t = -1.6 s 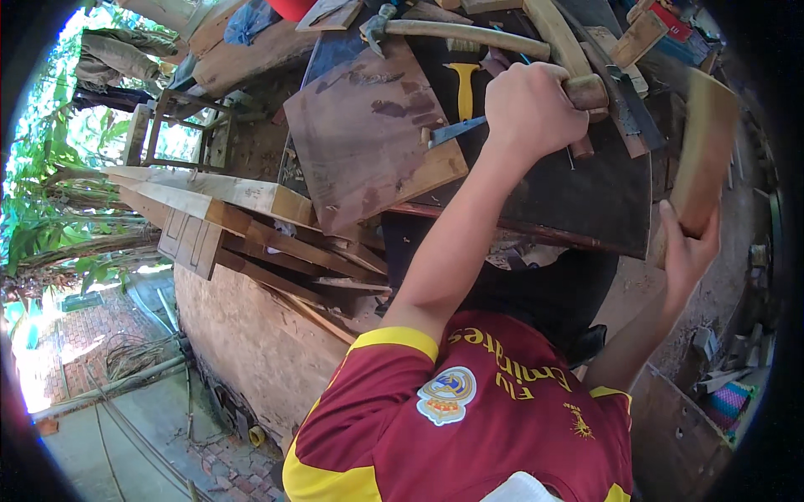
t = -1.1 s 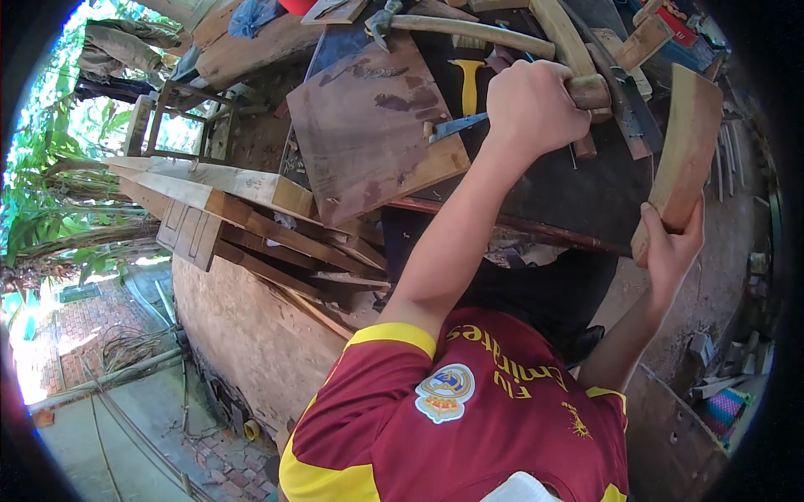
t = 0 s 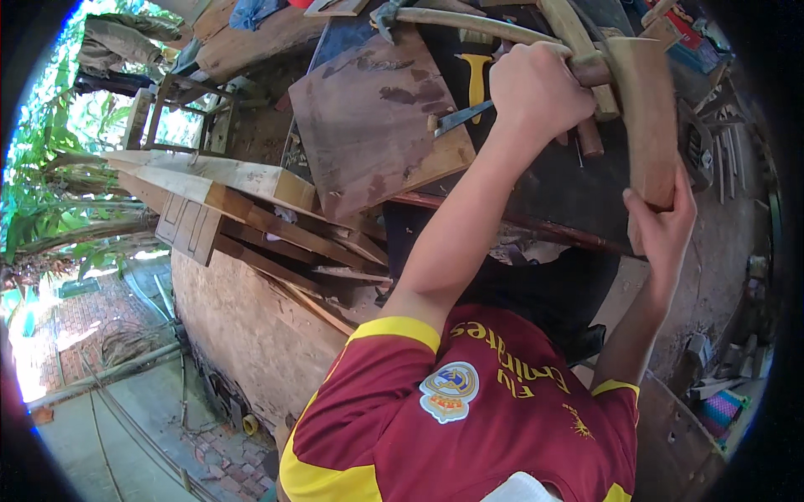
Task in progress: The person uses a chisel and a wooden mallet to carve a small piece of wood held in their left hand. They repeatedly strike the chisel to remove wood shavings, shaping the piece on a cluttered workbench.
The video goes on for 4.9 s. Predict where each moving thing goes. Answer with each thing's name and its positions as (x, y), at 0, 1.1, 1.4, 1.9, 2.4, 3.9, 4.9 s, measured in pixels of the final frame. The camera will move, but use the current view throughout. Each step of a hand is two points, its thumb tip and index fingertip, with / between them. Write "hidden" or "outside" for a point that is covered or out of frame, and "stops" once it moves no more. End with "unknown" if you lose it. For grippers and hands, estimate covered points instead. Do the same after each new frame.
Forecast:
wood-handled steel chisel: (520, 95) (520, 99) (522, 98) (520, 93) (520, 98) (529, 114) (528, 115)
wooden block mallet: (649, 136) (660, 129) (659, 132) (637, 131) (638, 141) (678, 130) (681, 132)
left hand: (576, 88)/(561, 79) (574, 88)/(570, 78) (573, 91)/(566, 78) (567, 91)/(560, 81) (570, 97)/(559, 86) (587, 102)/(575, 91) (583, 100)/(576, 96)
right hand: (637, 181)/(672, 155) (644, 177)/(679, 141) (643, 183)/(674, 139) (637, 187)/(667, 139) (629, 199)/(661, 145) (654, 191)/(688, 165) (654, 177)/(690, 160)

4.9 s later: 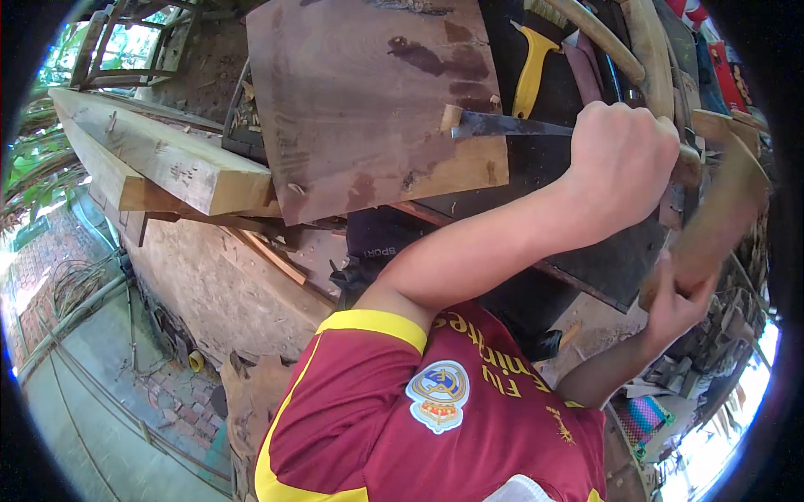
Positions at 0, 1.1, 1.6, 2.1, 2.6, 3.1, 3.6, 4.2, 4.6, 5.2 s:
wood-handled steel chisel: (578, 137) (607, 169) (600, 139) (606, 128) (604, 131) (598, 126) (609, 130) (605, 121) stops
wooden block mallet: (712, 226) (684, 274) (679, 280) (719, 307) (718, 305) (713, 261) (711, 272) (721, 281) (727, 247) (684, 208)
left hand: (650, 158)/(644, 149) (666, 201)/(665, 187) (668, 178)/(661, 154) (678, 162)/(669, 137) (675, 167)/(665, 143) (665, 161)/(658, 137) (680, 158)/(670, 139) (677, 153)/(667, 129) (665, 154)/(656, 134) (666, 150)/(660, 134)
right hand: (668, 250)/(705, 250) (640, 286)/(679, 280) (634, 291)/(671, 287) (715, 295)/(726, 299) (711, 291)/(727, 299) (686, 252)/(711, 255) (677, 272)/(706, 273) (691, 278)/(716, 281) (689, 253)/(720, 256) (657, 247)/(699, 237)

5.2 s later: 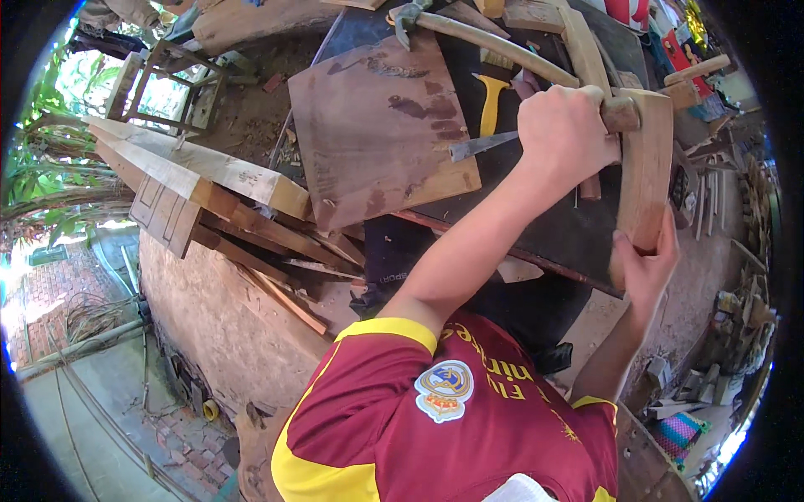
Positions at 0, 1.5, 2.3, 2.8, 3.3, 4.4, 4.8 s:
wood-handled steel chisel: (544, 129) (536, 130) (534, 137) (542, 133) (541, 134) (530, 133) (527, 136)
wooden block mallet: (644, 182) (640, 187) (686, 220) (706, 223) (654, 174) (644, 172) (674, 178)
right hand: (631, 225)/(666, 201) (632, 238)/(671, 209) (647, 234)/(685, 228) (660, 233)/(700, 230) (642, 218)/(682, 208) (629, 228)/(668, 197) (649, 229)/(684, 203)

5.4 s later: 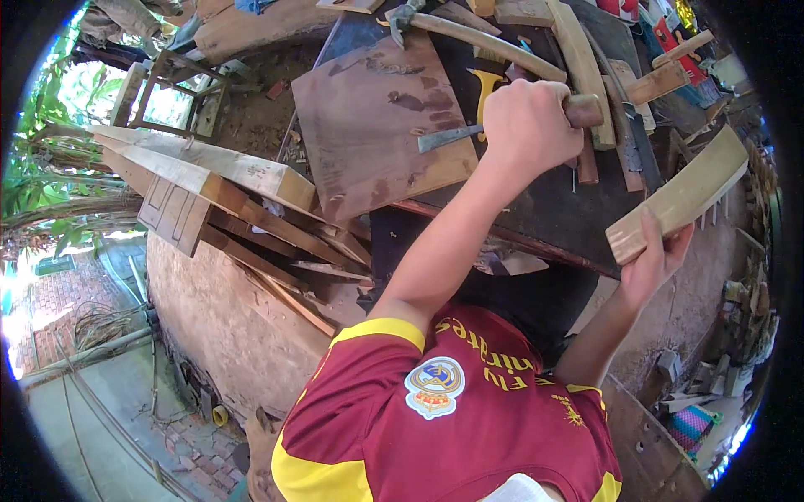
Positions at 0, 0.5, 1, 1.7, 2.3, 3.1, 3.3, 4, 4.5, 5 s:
wood-handled steel chisel: (509, 123) (538, 137) (534, 139) (530, 139) (531, 147) (527, 137) (523, 135) (538, 144) stops
wooden block mallet: (683, 200) (675, 226) (688, 237) (644, 176) (645, 197) (663, 214) (668, 214) (652, 172) (685, 218) (691, 220)
left hand: (571, 123)/(562, 113) (599, 140)/(589, 127) (594, 140)/(584, 128) (587, 150)/(580, 137) (588, 165)/(578, 147) (578, 147)/(570, 130) (580, 146)/(573, 113) (597, 162)/(584, 141) (590, 165)/(584, 154) (599, 148)/(589, 135)
right hand: (648, 209)/(679, 199) (638, 238)/(669, 218) (662, 244)/(688, 235) (623, 220)/(659, 196) (618, 233)/(660, 211) (609, 233)/(648, 221) (606, 233)/(648, 218) (630, 214)/(672, 207) (629, 227)/(676, 221) (648, 218)/(689, 221)

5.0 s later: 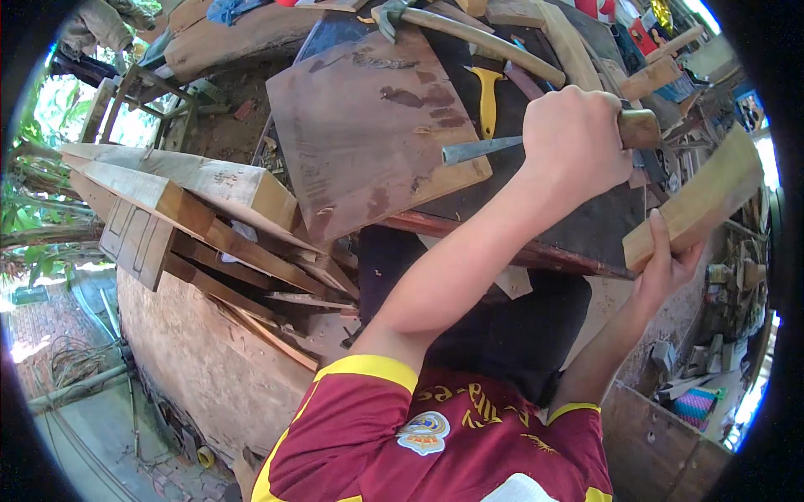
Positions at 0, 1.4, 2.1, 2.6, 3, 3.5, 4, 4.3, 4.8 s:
wood-handled steel chisel: (549, 137) (547, 141) (545, 137) (536, 141) (538, 130) (530, 123) (529, 123) (511, 132) (546, 150)
wooden block mallet: (697, 207) (698, 225) (689, 206) (692, 176) (688, 192) (666, 185) (670, 148) (682, 205) (671, 235)
left hand: (613, 142)/(602, 129) (612, 148)/(601, 133) (610, 145)/(596, 130) (597, 144)/(585, 133) (594, 130)/(582, 119) (589, 117)/(578, 109) (581, 120)/(571, 110) (573, 130)/(563, 119) (608, 158)/(599, 146)
right hand: (658, 211)/(693, 209) (663, 218)/(697, 214) (657, 217)/(693, 208) (657, 222)/(693, 206) (649, 206)/(689, 191) (647, 231)/(684, 215) (643, 204)/(679, 187) (657, 214)/(684, 205) (640, 247)/(669, 228)

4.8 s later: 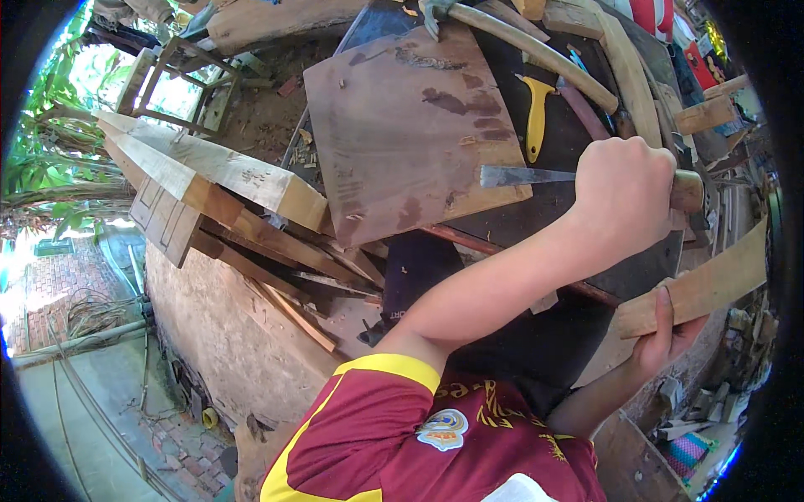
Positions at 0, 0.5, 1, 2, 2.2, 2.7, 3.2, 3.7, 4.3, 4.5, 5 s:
wood-handled steel chisel: (592, 179) (585, 161) (562, 172) (521, 299) (518, 300) (539, 283) (530, 272) (553, 258) (576, 217) (586, 197) (587, 183)
wooden block mallet: (700, 289) (709, 213) (709, 276) (649, 292) (595, 312) (641, 441) (615, 368) (596, 384) (638, 385) (641, 377) (662, 369)
left hand: (654, 200)/(647, 186) (652, 179)/(642, 163) (633, 193)/(619, 175) (563, 363)/(551, 332) (533, 360)/(536, 329) (559, 330)/(564, 303) (549, 311)/(551, 288) (582, 305)/(586, 293) (623, 252)/(624, 228) (641, 235)/(635, 207) (645, 210)/(631, 177)
right hand: (667, 294)/(699, 280) (676, 268)/(718, 257) (695, 261)/(721, 266) (592, 322)/(634, 300) (549, 372)/(591, 310) (597, 370)/(651, 419) (580, 366)/(615, 381) (537, 380)/(590, 372) (599, 377)/(664, 346) (606, 369)/(667, 342) (630, 362)/(688, 337)

